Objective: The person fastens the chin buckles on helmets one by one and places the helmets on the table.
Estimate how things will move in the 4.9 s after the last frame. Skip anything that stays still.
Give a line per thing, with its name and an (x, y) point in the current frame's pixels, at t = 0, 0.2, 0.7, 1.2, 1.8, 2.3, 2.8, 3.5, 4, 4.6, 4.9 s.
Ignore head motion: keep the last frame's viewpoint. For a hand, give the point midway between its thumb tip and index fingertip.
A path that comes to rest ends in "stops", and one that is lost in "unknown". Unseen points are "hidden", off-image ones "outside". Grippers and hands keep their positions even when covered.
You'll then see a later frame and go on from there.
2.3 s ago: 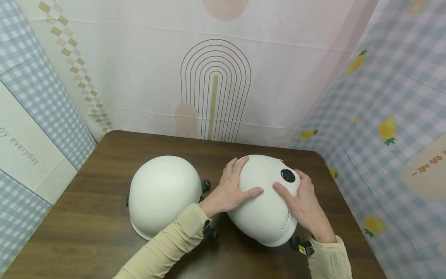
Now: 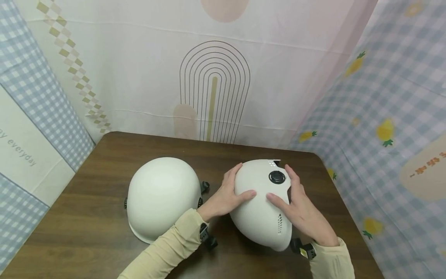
white helmet with chin strap: (262, 204) (261, 204) (259, 203) (259, 204) (259, 205) (258, 206) (255, 206) (253, 208) (251, 207) stops
left hand: (250, 176) (248, 176) (247, 176) (245, 179) (249, 178) (272, 185) (277, 186) (274, 188) (270, 187) (267, 187) (266, 187)
right hand: (280, 179) (278, 179) (275, 179) (274, 183) (275, 185) (273, 187) (274, 188) (277, 192) (273, 199) stops

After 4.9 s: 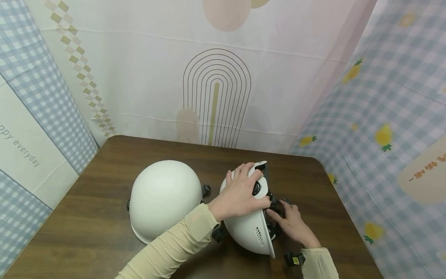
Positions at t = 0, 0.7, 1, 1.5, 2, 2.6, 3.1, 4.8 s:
white helmet with chin strap: (250, 208) (251, 208) (255, 209) (255, 208) (258, 209) (262, 209) stops
left hand: (266, 189) (262, 187) (256, 186) (251, 187) (247, 190) (241, 195) (237, 199) (244, 194)
right hand: (276, 204) (281, 206) (281, 206) (281, 204) (283, 201) (288, 196) (289, 192) (291, 201)

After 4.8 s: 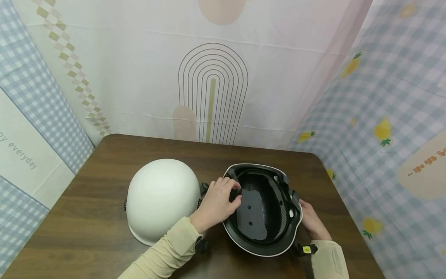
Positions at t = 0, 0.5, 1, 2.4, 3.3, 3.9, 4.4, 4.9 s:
left hand: (242, 192) (240, 190) (240, 192) (243, 186) (240, 182) (241, 183) (241, 176) (245, 180)

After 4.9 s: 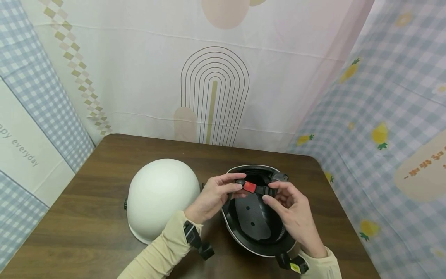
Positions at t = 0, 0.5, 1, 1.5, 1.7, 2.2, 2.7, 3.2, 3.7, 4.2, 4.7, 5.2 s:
left hand: (245, 180) (247, 184) (247, 186) (247, 186) (247, 187) (250, 190) (244, 186) (234, 188) (230, 185) (221, 174) (224, 177) (225, 177)
right hand: (269, 191) (269, 190) (267, 191) (266, 190) (265, 191) (261, 193) (265, 195) (262, 199) (259, 201) (231, 218) (227, 220) (229, 215)

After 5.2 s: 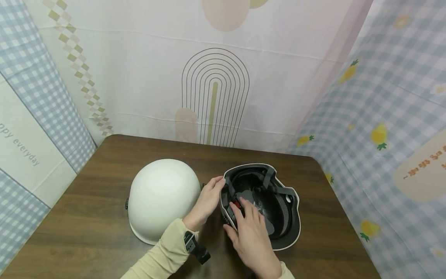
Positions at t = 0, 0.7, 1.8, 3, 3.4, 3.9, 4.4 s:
white helmet with chin strap: (260, 207) (261, 206) (255, 207) (246, 205) stops
right hand: (229, 214) (231, 209) (236, 202) (249, 194) (259, 192) (263, 186) (259, 186)

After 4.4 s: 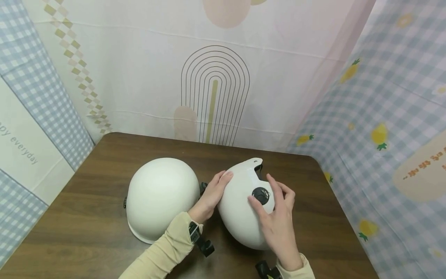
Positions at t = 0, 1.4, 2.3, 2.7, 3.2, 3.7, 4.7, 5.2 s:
white helmet with chin strap: (248, 204) (255, 203) (257, 202) (257, 202) (256, 202) (258, 203) (254, 204) (253, 205)
right hand: (259, 186) (276, 179) (280, 177) (280, 176) (282, 176) (286, 177) (284, 177) (275, 179)

